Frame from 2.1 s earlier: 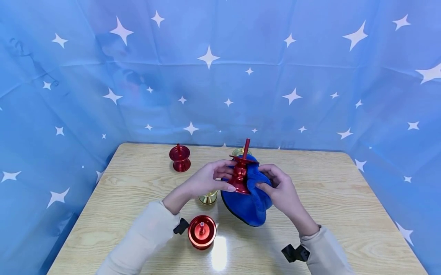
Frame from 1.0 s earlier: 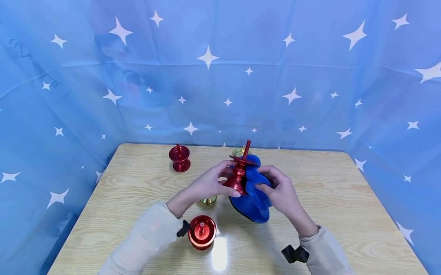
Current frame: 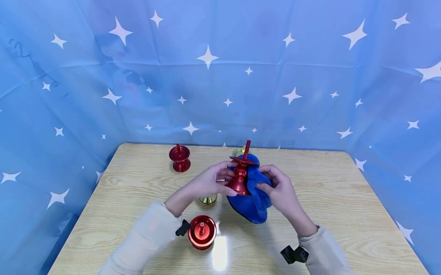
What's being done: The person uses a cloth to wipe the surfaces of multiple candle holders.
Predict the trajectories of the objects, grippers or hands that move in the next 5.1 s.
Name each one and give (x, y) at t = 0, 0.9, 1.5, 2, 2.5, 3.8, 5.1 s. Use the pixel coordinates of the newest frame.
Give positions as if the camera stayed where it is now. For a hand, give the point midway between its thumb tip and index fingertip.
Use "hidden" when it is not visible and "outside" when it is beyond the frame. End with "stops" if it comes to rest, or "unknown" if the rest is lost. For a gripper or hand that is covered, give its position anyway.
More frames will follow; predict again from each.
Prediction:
red metal candle holder: (240, 173) (241, 172) (238, 169) (243, 173) (242, 171) (215, 155) (210, 158)
blue cloth: (252, 195) (250, 197) (254, 191) (251, 199) (254, 193) (263, 194) (266, 203)
left hand: (244, 178) (242, 178) (244, 178) (243, 180) (241, 173) (210, 150) (204, 157)
right hand: (263, 178) (263, 178) (258, 178) (263, 178) (263, 178) (275, 184) (279, 194)

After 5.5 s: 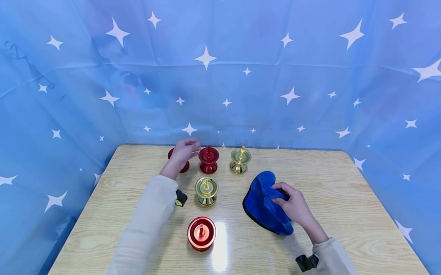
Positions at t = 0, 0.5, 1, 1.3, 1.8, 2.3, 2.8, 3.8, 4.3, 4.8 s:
gold metal candle holder: (240, 160) (240, 160) (240, 160) (240, 161) (237, 166) hidden (244, 159) (246, 166) (243, 168) (240, 171)
blue cloth: (265, 204) (265, 204) (264, 204) (264, 204) (264, 204) (266, 200) (271, 174) (259, 176) (257, 180) (259, 183)
left hand: (206, 143) (231, 142) (237, 155) (238, 157) (241, 159) (250, 151) (248, 154) (253, 158) (253, 161) (252, 164)
right hand: (278, 194) (277, 194) (277, 194) (276, 194) (277, 194) (281, 189) (290, 164) (264, 165) (259, 171) (261, 170)

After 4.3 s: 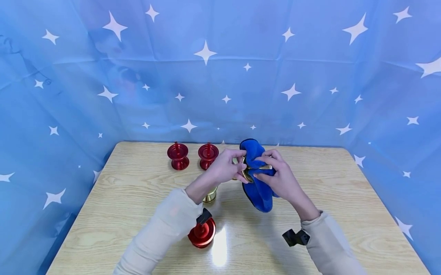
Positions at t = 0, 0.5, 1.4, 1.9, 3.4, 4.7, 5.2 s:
blue cloth: (257, 178) (260, 180) (262, 182) (258, 185) (252, 177) (255, 190) (254, 191)
left hand: (254, 159) (252, 161) (249, 158) (249, 161) (241, 159) (247, 168) (247, 165)

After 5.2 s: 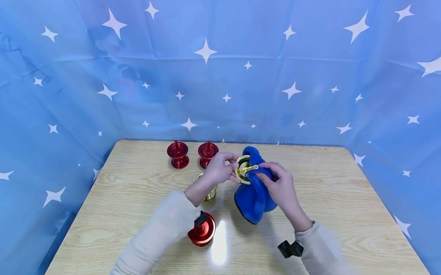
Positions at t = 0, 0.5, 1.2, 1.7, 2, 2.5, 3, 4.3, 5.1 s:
gold metal candle holder: (242, 170) (245, 167) (249, 160) (242, 168) (243, 167) (242, 165) (245, 162) stops
blue cloth: (254, 189) (255, 188) (257, 182) (256, 186) (256, 185) (252, 186) (253, 184) (256, 185) (260, 183)
right hand: (264, 170) (266, 168) (271, 159) (264, 166) (264, 164) (261, 168) (265, 163) (271, 160) (274, 155)

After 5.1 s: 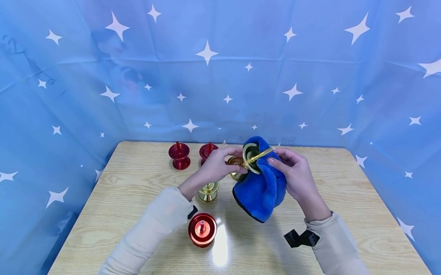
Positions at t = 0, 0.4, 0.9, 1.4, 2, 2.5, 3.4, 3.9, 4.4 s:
gold metal candle holder: (244, 163) (245, 162) (236, 149) (245, 153) stops
blue cloth: (261, 183) (263, 182) (275, 167) (259, 172) (258, 177) (259, 178) (260, 180) (255, 181) (257, 177)
left hand: (253, 162) (254, 162) (242, 152) (250, 158) (250, 165) (250, 167) (252, 164) (250, 161) (250, 161)
right hand: (275, 156) (278, 153) (287, 156) (268, 161) stops

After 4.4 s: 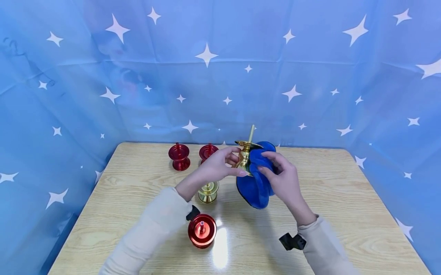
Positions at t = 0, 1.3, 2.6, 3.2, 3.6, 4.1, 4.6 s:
gold metal candle holder: (245, 156) (249, 156) (240, 160) (243, 164) (245, 167) (242, 165) (242, 163)
blue cloth: (256, 178) (250, 184) (257, 187) (255, 182) (259, 181) (263, 188) (264, 191)
left hand: (249, 162) (248, 161) (249, 168) (246, 153) (245, 152) (240, 156) (241, 160)
right hand: (265, 162) (269, 162) (258, 167) (265, 167) (266, 170) (272, 175) (274, 178)

